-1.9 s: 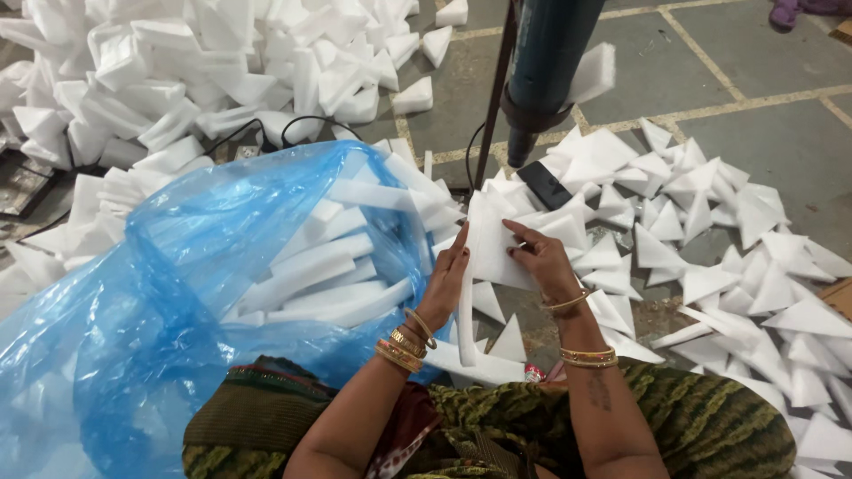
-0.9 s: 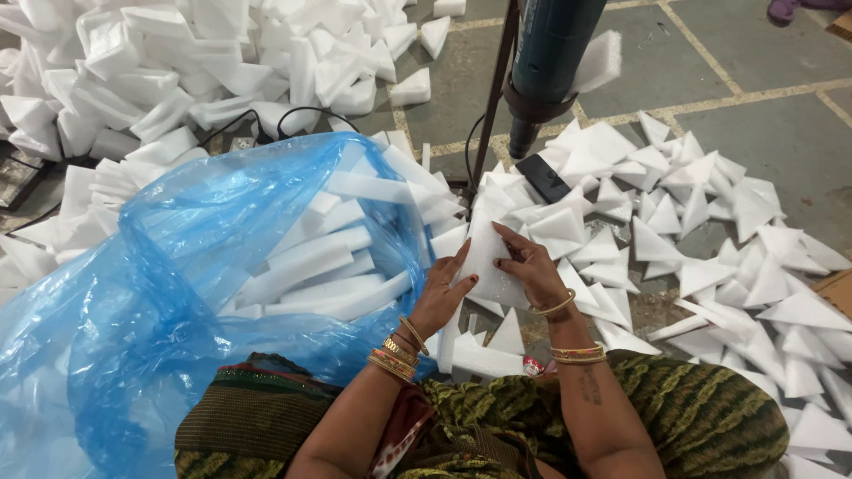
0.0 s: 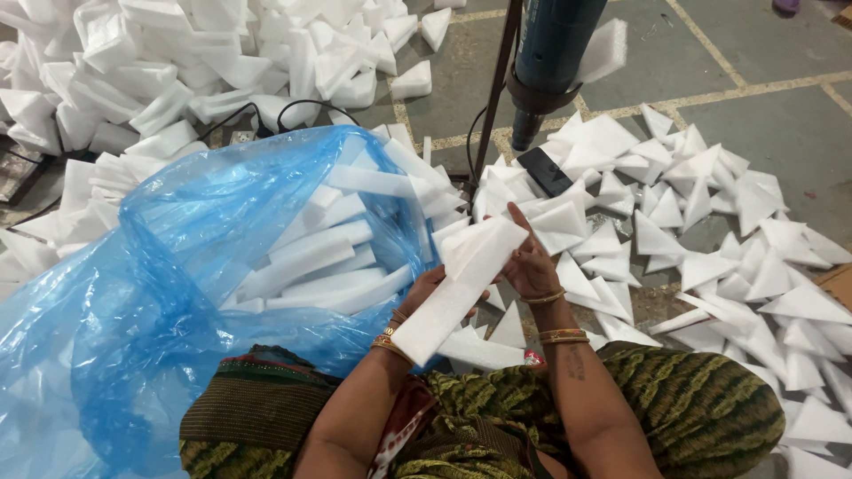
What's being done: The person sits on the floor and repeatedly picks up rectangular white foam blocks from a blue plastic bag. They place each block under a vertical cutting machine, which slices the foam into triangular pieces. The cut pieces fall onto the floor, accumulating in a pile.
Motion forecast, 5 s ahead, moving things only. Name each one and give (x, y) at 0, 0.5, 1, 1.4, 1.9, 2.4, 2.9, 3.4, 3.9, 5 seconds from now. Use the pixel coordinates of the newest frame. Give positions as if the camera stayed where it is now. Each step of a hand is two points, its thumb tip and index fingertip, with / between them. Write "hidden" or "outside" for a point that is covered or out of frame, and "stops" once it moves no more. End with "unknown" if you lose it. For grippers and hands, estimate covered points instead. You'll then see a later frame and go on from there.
long white foam strip: (458, 293) (452, 234) (405, 241) (408, 238) (410, 238) (414, 237) (422, 248) (441, 266) (455, 279) (494, 215)
white foam triangle: (469, 245) (481, 203) (442, 250) (445, 250) (449, 251) (454, 251) (454, 263) (462, 292) (482, 303) (517, 247)
white foam triangle: (509, 330) (509, 330) (509, 330) (509, 330) (509, 330) (524, 329) (505, 317) (482, 250) (482, 255) (530, 185)
left hand: (459, 270)/(478, 264) (431, 250)/(430, 222) (384, 227)/(400, 218) (386, 222)/(407, 217) (391, 221)/(412, 216) (396, 220)/(416, 217) (410, 220)/(415, 213) (446, 242)/(439, 217) (460, 250)/(457, 222) (490, 172)/(502, 165)
right hand: (513, 254)/(509, 208) (507, 244)/(507, 220) (455, 339)/(455, 304) (458, 356)/(456, 332) (492, 352)/(482, 350) (513, 350)/(497, 330) (507, 313)/(506, 295) (503, 233)/(496, 218) (491, 240)/(490, 223) (525, 166)/(524, 156)

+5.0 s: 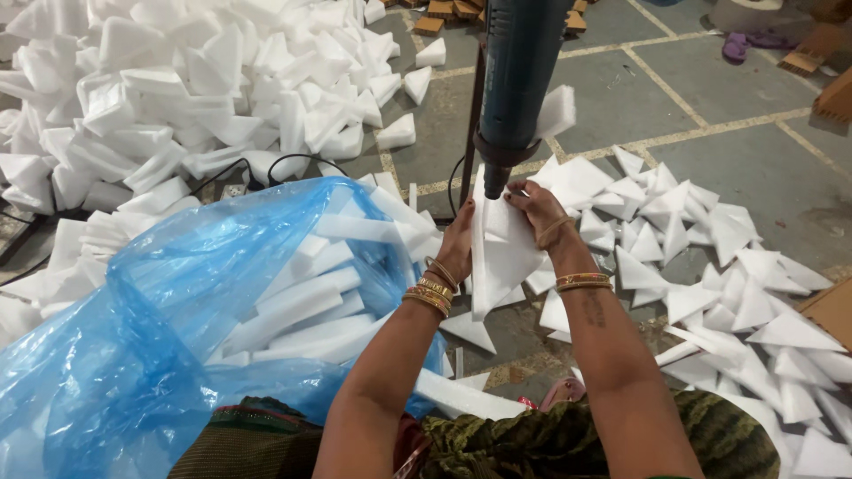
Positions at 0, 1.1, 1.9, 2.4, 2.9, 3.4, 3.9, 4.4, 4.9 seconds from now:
long white foam strip: (478, 246) (454, 334) (454, 333) (481, 309) (481, 308) (484, 318) (486, 292) (477, 246) (474, 313)
white foam triangle: (502, 275) (478, 354) (433, 285) (463, 281) (462, 298) (462, 311) (460, 287) (453, 237) (450, 302)
white foam triangle: (503, 220) (483, 307) (489, 279) (493, 266) (482, 259) (480, 250) (479, 241) (485, 210) hidden
left hand: (470, 206)/(482, 197) (456, 304)/(450, 274) (459, 298)/(485, 291) (461, 307)/(446, 267) (467, 317)/(461, 275) (469, 325)/(464, 278) (469, 291)/(466, 250) (460, 228)/(458, 190) (464, 303)/(460, 262)
right hand: (504, 198)/(503, 188) (475, 288)/(468, 265) (514, 265)/(494, 242) (530, 254)/(524, 250) (497, 267)/(491, 257) (492, 271)/(484, 263) (491, 244)/(480, 239) (488, 189)/(472, 184) (485, 258)/(469, 251)

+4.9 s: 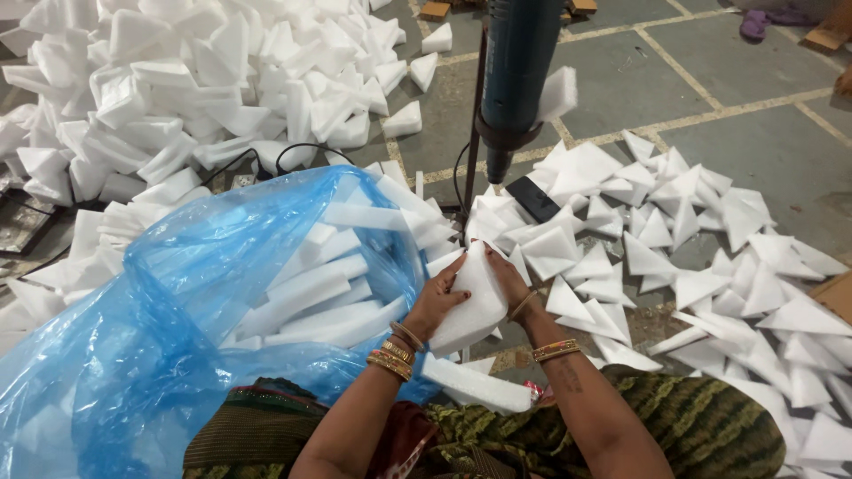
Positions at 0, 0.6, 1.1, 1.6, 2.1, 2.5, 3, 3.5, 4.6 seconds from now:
long white foam strip: (479, 306) (493, 327) (495, 330) (472, 301) (482, 281) (492, 275) (491, 271) (484, 274) (474, 300)
white foam triangle: (455, 295) (473, 315) (464, 299) (457, 284) (465, 267) (472, 258) (471, 253) (467, 256) (456, 278)
white foam triangle: hidden hidden hidden hidden (486, 234) (493, 228) (491, 224) (488, 227) (481, 260)
left hand: (469, 296)/(466, 256) (488, 314)/(487, 266) (491, 320)/(495, 275) (458, 281)/(454, 244) (425, 255)/(432, 235) (445, 291)/(435, 236) (449, 293)/(432, 225) (437, 274)/(435, 233) (464, 290)/(451, 246)
right hand: (490, 252)/(474, 245) (509, 255)/(484, 244) (520, 244)/(490, 238) (489, 271)/(469, 266) (501, 261)/(487, 247) (516, 260)/(502, 242) (518, 254)/(499, 244) (510, 256)/(494, 247) (494, 266)/(486, 243)

